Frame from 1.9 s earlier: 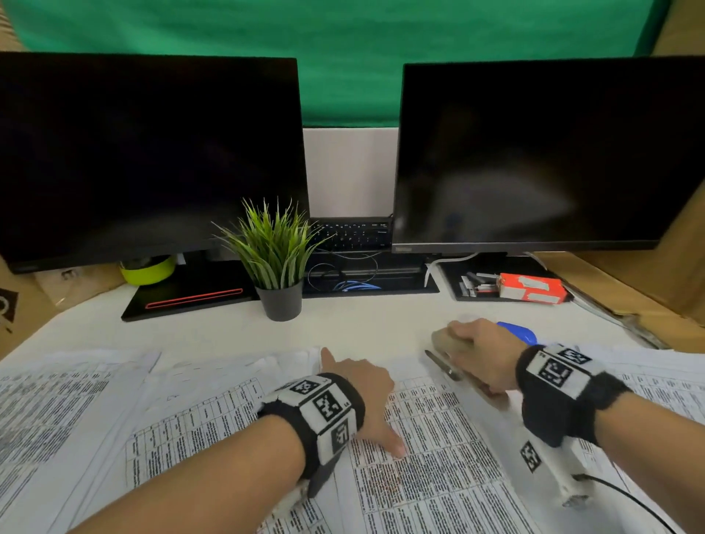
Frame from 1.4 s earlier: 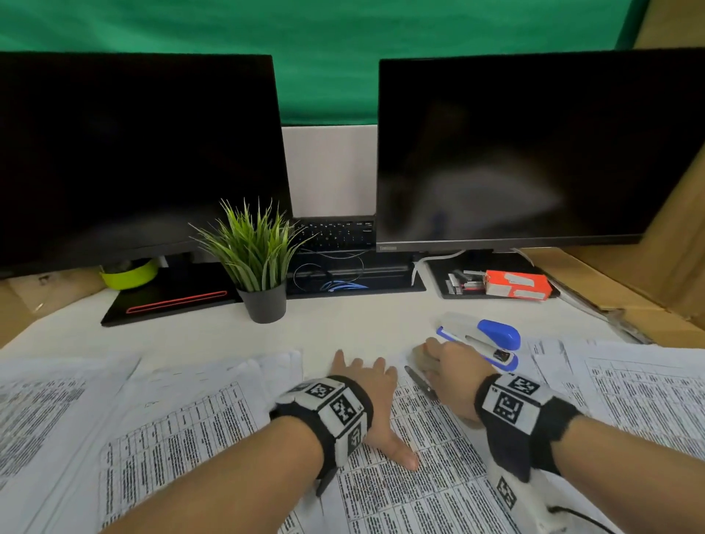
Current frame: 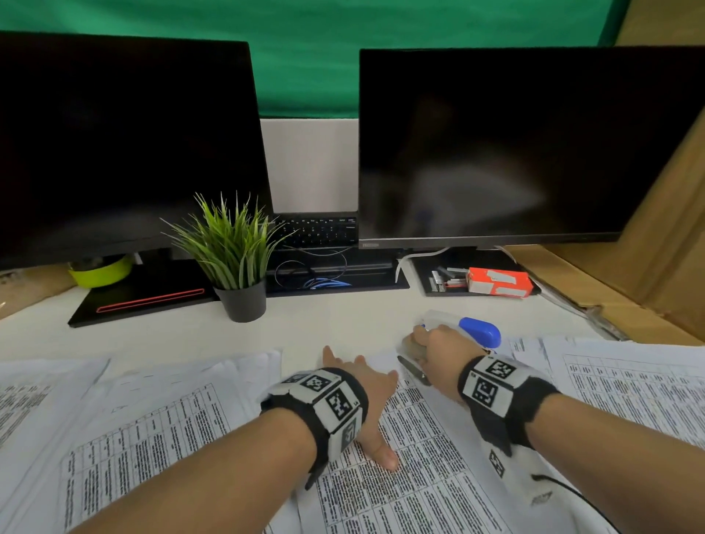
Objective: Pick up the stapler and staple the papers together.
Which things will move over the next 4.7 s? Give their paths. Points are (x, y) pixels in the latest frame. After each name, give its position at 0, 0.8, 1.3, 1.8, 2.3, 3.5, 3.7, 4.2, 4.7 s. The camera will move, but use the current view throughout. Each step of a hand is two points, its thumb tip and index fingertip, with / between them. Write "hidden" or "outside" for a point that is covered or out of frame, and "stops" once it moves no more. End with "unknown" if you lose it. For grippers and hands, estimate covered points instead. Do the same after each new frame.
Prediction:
beige metal stapler: (416, 358) (430, 355) (439, 338) (454, 405) (459, 425) (287, 432) (167, 460) outside outside
left hand: (392, 464)/(394, 369) (394, 466)/(394, 370) (392, 458)/(391, 372) (322, 443)/(291, 390) (335, 432)/(309, 398) (306, 432)/(284, 425) (205, 441)/(189, 445) outside outside
right hand: (424, 360)/(414, 345) (435, 350)/(433, 338) (432, 321)/(431, 317) (444, 379)/(436, 351) (445, 397)/(438, 368) (299, 457)/(282, 401) (209, 453)/(205, 405) outside outside

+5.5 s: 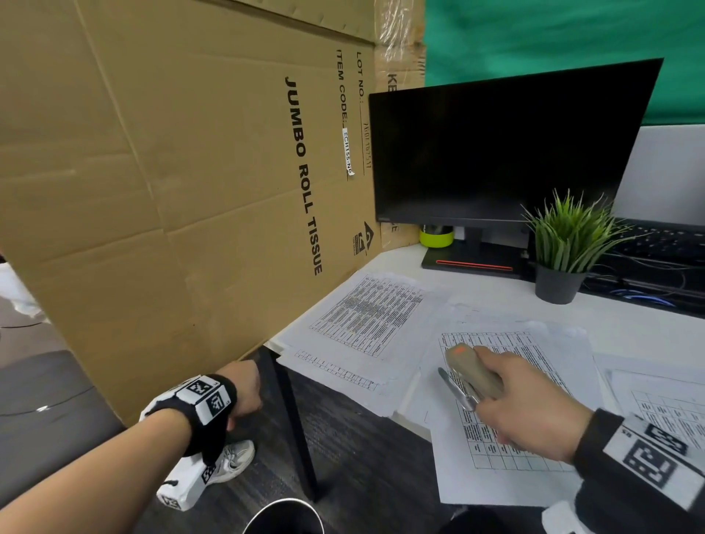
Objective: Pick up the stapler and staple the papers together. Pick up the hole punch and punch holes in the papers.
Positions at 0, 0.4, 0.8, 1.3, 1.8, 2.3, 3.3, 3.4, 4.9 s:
beige metal stapler: (474, 377) (522, 374) outside outside stops
set of printed papers: (663, 402) (663, 402) (663, 402) (663, 402) (663, 402) outside outside outside hidden
left hand: (255, 398)/(249, 407) (259, 397)/(266, 401) (497, 331)/(484, 336) (689, 447)/(641, 383) (701, 451)/(661, 374) outside outside outside (701, 419)/(647, 353)
right hand: (480, 401)/(463, 373) (521, 399)/(498, 372) outside outside outside outside outside outside outside

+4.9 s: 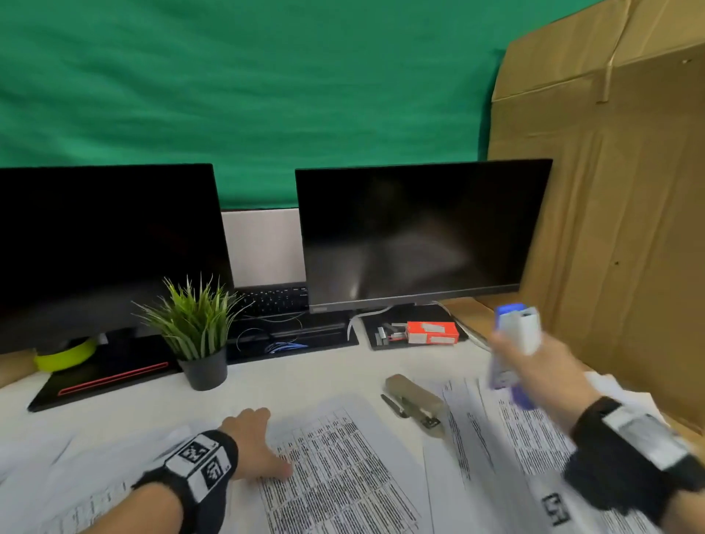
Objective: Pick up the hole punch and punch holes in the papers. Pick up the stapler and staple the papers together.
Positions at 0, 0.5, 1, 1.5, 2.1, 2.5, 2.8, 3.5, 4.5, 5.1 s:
beige metal stapler: (415, 403) (415, 403) (415, 403) (415, 403) (415, 403) (415, 403) (415, 403) (415, 403) (346, 371) (366, 344)
blue and white stapler: (515, 352) (385, 428) (391, 427) (412, 315) (430, 232) (383, 217) (424, 260) (584, 354) hidden (440, 391)
set of printed papers: (336, 473) (336, 473) (331, 468) (314, 312) (328, 385) (349, 408) (342, 410) (522, 430) stops
set of printed papers: (105, 495) (105, 495) (105, 495) (105, 495) (105, 495) (105, 495) (105, 495) (105, 495) outside (263, 445)
left hand: (297, 468)/(269, 415) (299, 483)/(273, 436) (296, 449)/(264, 434) (255, 292)/(242, 255) (266, 350)/(279, 328) (285, 363)/(299, 336) (271, 381)/(286, 358) (196, 477)/(177, 473) (124, 492)/(107, 485) (208, 330)/(203, 332)
right hand: (489, 337)/(498, 358) (365, 417)/(371, 425) (372, 414)/(377, 426) (392, 300)/(380, 297) (394, 218)/(403, 225) (344, 179)/(359, 212) (414, 212)/(402, 235) (548, 344)/(580, 373) (349, 365)/(361, 366) (382, 318)/(387, 328)

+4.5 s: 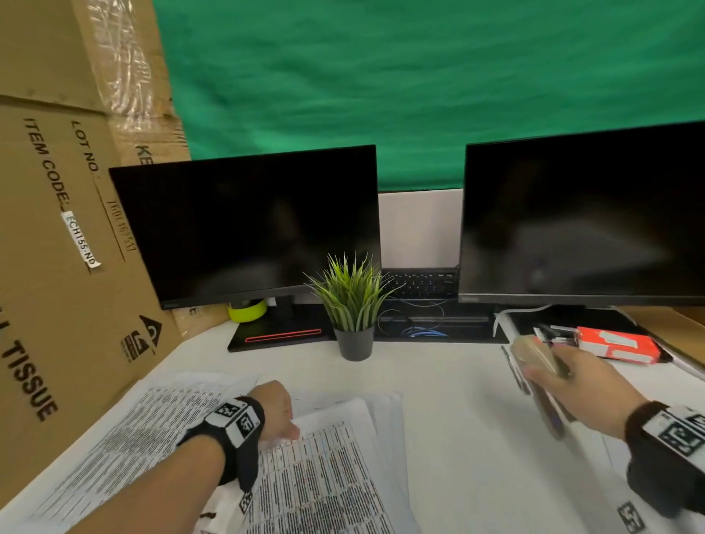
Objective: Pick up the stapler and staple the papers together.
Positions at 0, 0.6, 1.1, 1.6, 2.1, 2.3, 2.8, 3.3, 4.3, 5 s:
beige metal stapler: (540, 374) (665, 355) (557, 440) (425, 434) (415, 415) (413, 395) (405, 419) (465, 417) (474, 411) (489, 395)
set of printed papers: (319, 479) (448, 432) (486, 494) stops
left hand: (302, 434)/(289, 425) (387, 307)/(385, 308) (424, 449)/(395, 418) (435, 521)/(396, 415) (433, 523)/(399, 414) (432, 523)/(398, 414) (432, 524)/(397, 414) (440, 492)/(399, 408) (448, 516)/(438, 414) (450, 509)/(432, 429)
right hand: (523, 366)/(535, 370) (617, 322)/(618, 335) (521, 410)/(530, 415) (424, 423)/(427, 428) (419, 410)/(419, 411) (416, 391)/(422, 389) (410, 419)/(410, 416) (467, 400)/(475, 414) (478, 403)/(483, 408) (483, 375)/(490, 396)

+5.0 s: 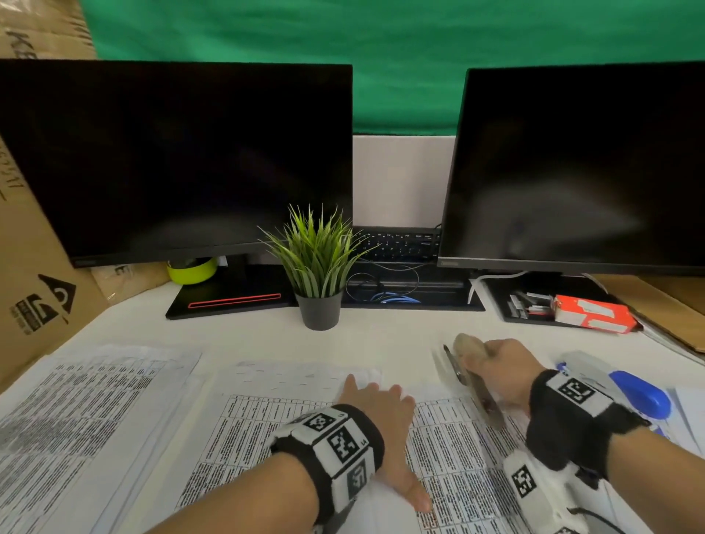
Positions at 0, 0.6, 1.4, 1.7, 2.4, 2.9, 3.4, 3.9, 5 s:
beige metal stapler: (476, 374) (477, 389) (477, 386) (478, 387) (439, 403) (414, 379) (483, 413) (461, 403) (435, 382)
left hand: (426, 500)/(405, 407) (413, 376)/(419, 382) (414, 371)/(444, 376) (416, 393)/(422, 402) (441, 469)/(388, 439) (447, 509)/(387, 444) (375, 406)/(385, 415) (405, 411)/(408, 415) (448, 479)/(413, 386)
right hand: (464, 348)/(470, 370) (476, 381)/(483, 393) (474, 381)/(482, 390) (477, 384)/(482, 387) (436, 397)/(444, 404) (416, 375)/(417, 371) (478, 411)/(484, 407) (465, 405)/(458, 383) (443, 387)/(440, 372)

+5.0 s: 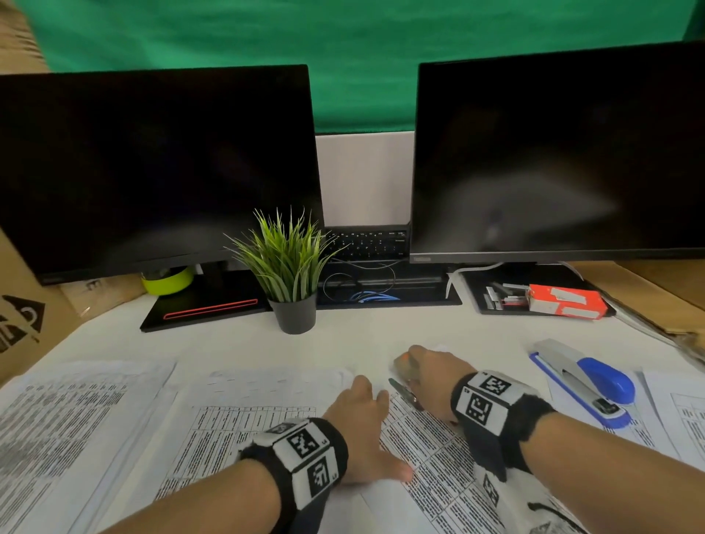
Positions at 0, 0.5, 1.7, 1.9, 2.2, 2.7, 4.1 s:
beige metal stapler: (407, 379) (427, 361) (456, 412) (453, 410) (332, 440) (414, 429) (439, 391)
left hand: (416, 476)/(385, 384) (394, 493)/(392, 398) (367, 388)/(373, 399) (304, 392)/(305, 405) outside outside (431, 516)/(425, 392)
right hand: (415, 383)/(412, 368) (426, 359)/(426, 351) (459, 408)/(451, 400) (449, 407)/(443, 397) (313, 434)/(311, 423) (394, 421)/(393, 403) (437, 386)/(436, 382)

